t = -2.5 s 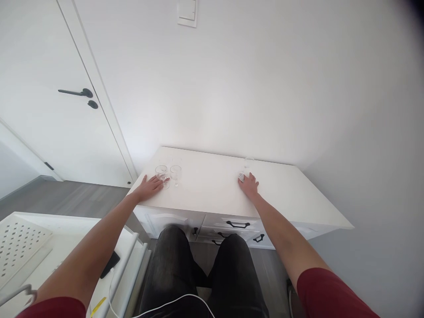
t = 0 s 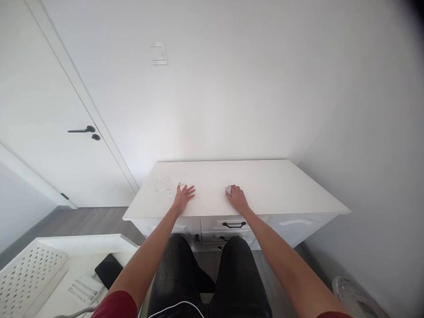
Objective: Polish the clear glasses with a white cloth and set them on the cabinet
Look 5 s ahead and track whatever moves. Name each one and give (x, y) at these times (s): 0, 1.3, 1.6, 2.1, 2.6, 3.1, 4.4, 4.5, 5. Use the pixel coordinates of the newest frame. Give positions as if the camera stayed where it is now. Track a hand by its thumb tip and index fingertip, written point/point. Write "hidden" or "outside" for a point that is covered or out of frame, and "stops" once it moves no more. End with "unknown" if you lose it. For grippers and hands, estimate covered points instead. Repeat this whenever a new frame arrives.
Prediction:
white cloth: (229, 190) (213, 192) (212, 189) (215, 190) (218, 189) (213, 197) (207, 193) (207, 194) (212, 195)
clear stemmed glass: (182, 184) (201, 186) (203, 186) (205, 186) (210, 190) (207, 196) stops
left hand: (186, 184)/(181, 181) (205, 189)/(203, 184) (204, 189)/(202, 183) (204, 190)/(205, 183) (205, 194)/(206, 194) (198, 196)/(201, 200) (196, 197)/(202, 193) stops
right hand: (227, 191)/(228, 191) (214, 190)/(213, 185) (213, 191)/(210, 183) (212, 185)/(213, 186) (215, 184)/(215, 186) (215, 187)/(212, 190) (206, 198)/(205, 197) (205, 196)/(203, 196) (209, 195)/(207, 192)

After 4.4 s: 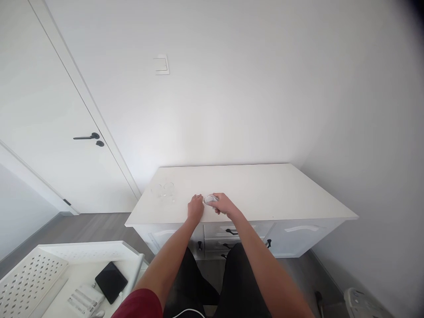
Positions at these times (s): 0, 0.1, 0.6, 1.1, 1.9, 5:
right hand: (210, 204)/(209, 203) (209, 202)/(207, 202) (212, 201)/(210, 198) (212, 202)/(210, 196) (215, 200)/(212, 192) (205, 195)/(201, 191)

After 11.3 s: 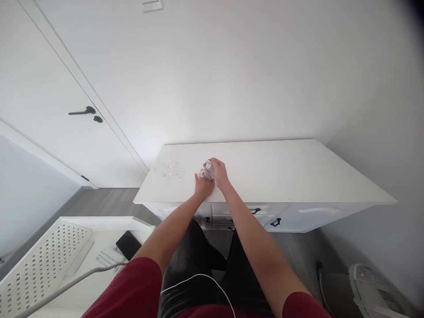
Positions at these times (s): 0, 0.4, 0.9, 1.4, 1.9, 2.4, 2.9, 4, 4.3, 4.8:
white cloth: (209, 168) (219, 176) (217, 175) (218, 175) (212, 179) stops
left hand: (213, 179)/(212, 169) (214, 180)/(213, 170) (215, 182)/(213, 171) (144, 228)/(150, 223) (134, 240)/(127, 240) (134, 239)/(127, 239) (130, 253)/(123, 250) (137, 248)/(128, 247) (136, 249)/(124, 251) (134, 247)/(120, 251)
right hand: (212, 159)/(208, 165) (219, 172)/(220, 168) (208, 177)/(212, 173) (210, 178)/(212, 178) (206, 182)/(209, 179) stops

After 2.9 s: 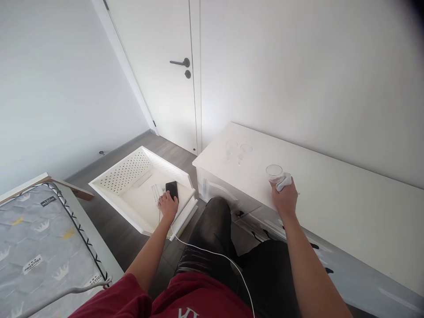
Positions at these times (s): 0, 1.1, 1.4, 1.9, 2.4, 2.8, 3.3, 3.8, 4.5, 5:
left hand: (174, 196)/(170, 190) (179, 195)/(173, 190) (178, 195)/(169, 190) (177, 193)/(167, 189) (177, 190)/(167, 189) (177, 194)/(167, 189) (178, 195)/(173, 190) (178, 195)/(169, 190) (173, 197)/(170, 192) (165, 200)/(170, 195)

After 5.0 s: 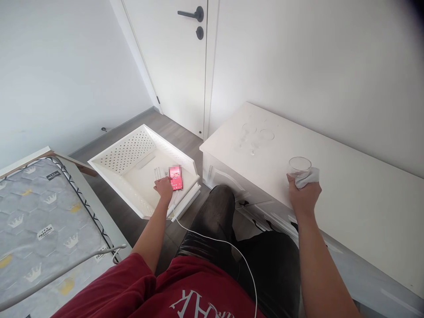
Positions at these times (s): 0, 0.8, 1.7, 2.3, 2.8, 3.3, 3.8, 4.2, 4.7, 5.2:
white cloth: (307, 178) (308, 179) (312, 179) (312, 180) (310, 179) (307, 179) (302, 175) (300, 208) outside outside
clear stemmed glass: (299, 168) (302, 169) (306, 171) (306, 170) (303, 170) (298, 170) (292, 165) (287, 203) (402, 254) (364, 268)
left hand: (168, 186)/(173, 180) (166, 187)/(171, 178) (166, 189)/(171, 181) (166, 186)/(169, 178) (180, 176)/(171, 173) (181, 174)/(175, 174) (192, 170)/(194, 167) (285, 202)/(285, 191) (407, 265)/(393, 247) (379, 279)/(359, 253)
right hand: (289, 176)/(294, 176) (288, 177)/(293, 179) (288, 177)/(295, 175) (287, 177)/(295, 175) (288, 176)/(295, 176) (289, 176)/(293, 175) (293, 173)/(295, 170) (286, 205)/(279, 202) outside outside

